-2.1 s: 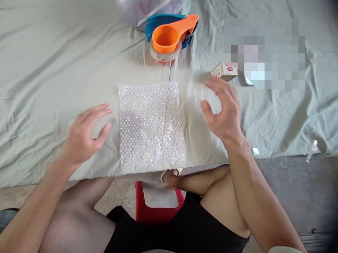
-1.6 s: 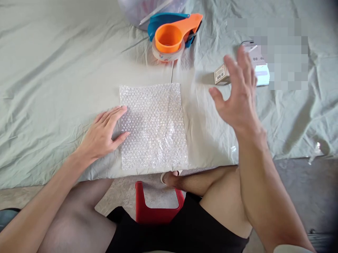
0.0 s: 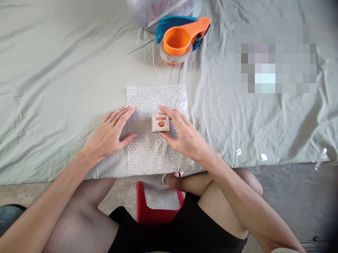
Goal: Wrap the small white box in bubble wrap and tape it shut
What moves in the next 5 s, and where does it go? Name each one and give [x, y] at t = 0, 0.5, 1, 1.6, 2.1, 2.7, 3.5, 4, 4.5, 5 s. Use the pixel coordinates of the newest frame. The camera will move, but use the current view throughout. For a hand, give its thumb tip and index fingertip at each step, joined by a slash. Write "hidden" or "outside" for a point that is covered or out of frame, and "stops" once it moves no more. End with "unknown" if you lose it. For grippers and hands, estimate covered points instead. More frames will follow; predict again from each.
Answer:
left hand: [135, 132]/[136, 107] [134, 129]/[126, 109] [140, 128]/[128, 105] [148, 124]/[141, 128] [155, 123]/[156, 122] [152, 122]/[161, 122] [152, 113]/[142, 97] [164, 124]/[159, 100] [157, 123]/[166, 115] [157, 126]/[165, 120]
right hand: [162, 131]/[154, 106] [182, 119]/[189, 104] [181, 121]/[187, 103] [168, 117]/[172, 113] [166, 127]/[158, 120] [163, 128]/[164, 115] [162, 120]/[150, 106] [162, 122]/[161, 108] [167, 119]/[162, 122] [169, 121]/[160, 127]

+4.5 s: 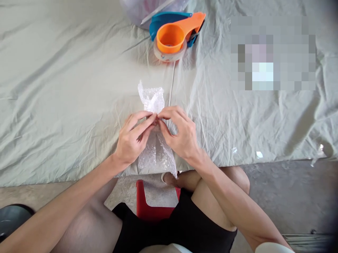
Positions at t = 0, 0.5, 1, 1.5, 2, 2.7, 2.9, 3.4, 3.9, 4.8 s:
bubble wrap sheet: [155, 131] [153, 130] [152, 130] [153, 130] [153, 134] [154, 142] [152, 142] [155, 142] [156, 133] [154, 116]
left hand: [151, 124]/[159, 115] [151, 127]/[158, 121] [149, 126]/[158, 122] [154, 127]/[158, 120] [152, 125]/[157, 121] [149, 126]/[153, 128] [149, 126]/[155, 123] [143, 134]/[149, 132] [148, 130]/[156, 128] [148, 113]/[154, 111]
right hand: [161, 119]/[155, 122] [161, 122]/[153, 127] [159, 133]/[152, 119] [153, 88]/[163, 101] [146, 101]/[150, 103] [166, 126]/[157, 131] [170, 130]/[152, 129] [167, 133]/[150, 128] [159, 126]/[154, 129] [158, 119]/[151, 110]

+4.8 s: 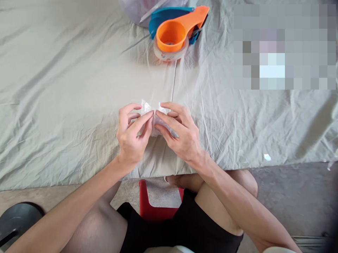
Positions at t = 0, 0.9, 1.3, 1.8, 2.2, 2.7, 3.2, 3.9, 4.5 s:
strip of clear tape: [241, 154] hidden hidden hidden hidden hidden [252, 181] [259, 185] [283, 165]
left hand: [148, 117]/[154, 114] [165, 137]/[157, 110] [158, 132]/[156, 108] [157, 136]/[162, 120] [153, 136]/[164, 122] [153, 142]/[159, 123] [150, 147]/[155, 121] [149, 143]/[156, 122] [156, 135]/[159, 122]
right hand: [159, 123]/[151, 113] [161, 124]/[156, 106] [161, 128]/[151, 121] [163, 127]/[151, 122] [166, 139]/[154, 124] [253, 189]/[250, 188] [244, 181]/[256, 177] [251, 178]/[247, 179] [283, 157]/[283, 155]

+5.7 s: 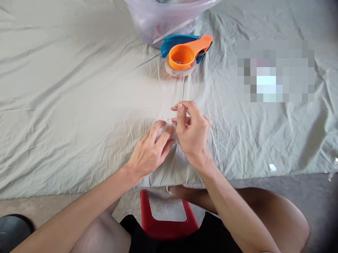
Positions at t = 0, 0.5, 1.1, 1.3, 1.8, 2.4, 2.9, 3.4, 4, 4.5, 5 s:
strip of clear tape: [172, 119] [168, 123] [165, 125] [166, 127] [166, 129] hidden hidden hidden hidden hidden hidden
left hand: [168, 137]/[174, 128] [168, 136]/[173, 131] [169, 136]/[170, 133] [169, 135]/[172, 131] [174, 139]/[168, 123] [170, 139]/[171, 123] [173, 144]/[169, 123] [168, 135]/[165, 120] [172, 145]/[163, 121] [165, 144]/[162, 114] [70, 117]/[86, 114]
right hand: [180, 105]/[172, 111] [170, 117]/[164, 122] [169, 121]/[167, 127] [168, 122]/[168, 127] [171, 125]/[167, 131] [175, 146]/[160, 127] [174, 162]/[170, 125] [176, 132]/[162, 116] [177, 136]/[164, 134] [189, 137]/[162, 118] [278, 113]/[238, 101]

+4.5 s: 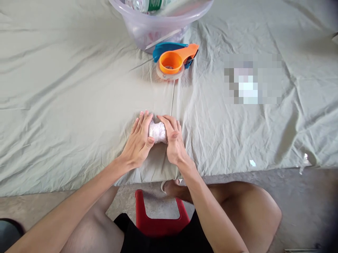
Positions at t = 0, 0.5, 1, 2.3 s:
bubble wrap sheet: [157, 132] [157, 133] [157, 133] [159, 140]
left hand: [154, 140]/[153, 114] [66, 116]/[81, 113] [68, 174]/[64, 161] [155, 147]/[156, 128]
right hand: [174, 133]/[153, 117] [247, 113]/[217, 102] [243, 123]/[243, 127] [165, 144]/[163, 126]

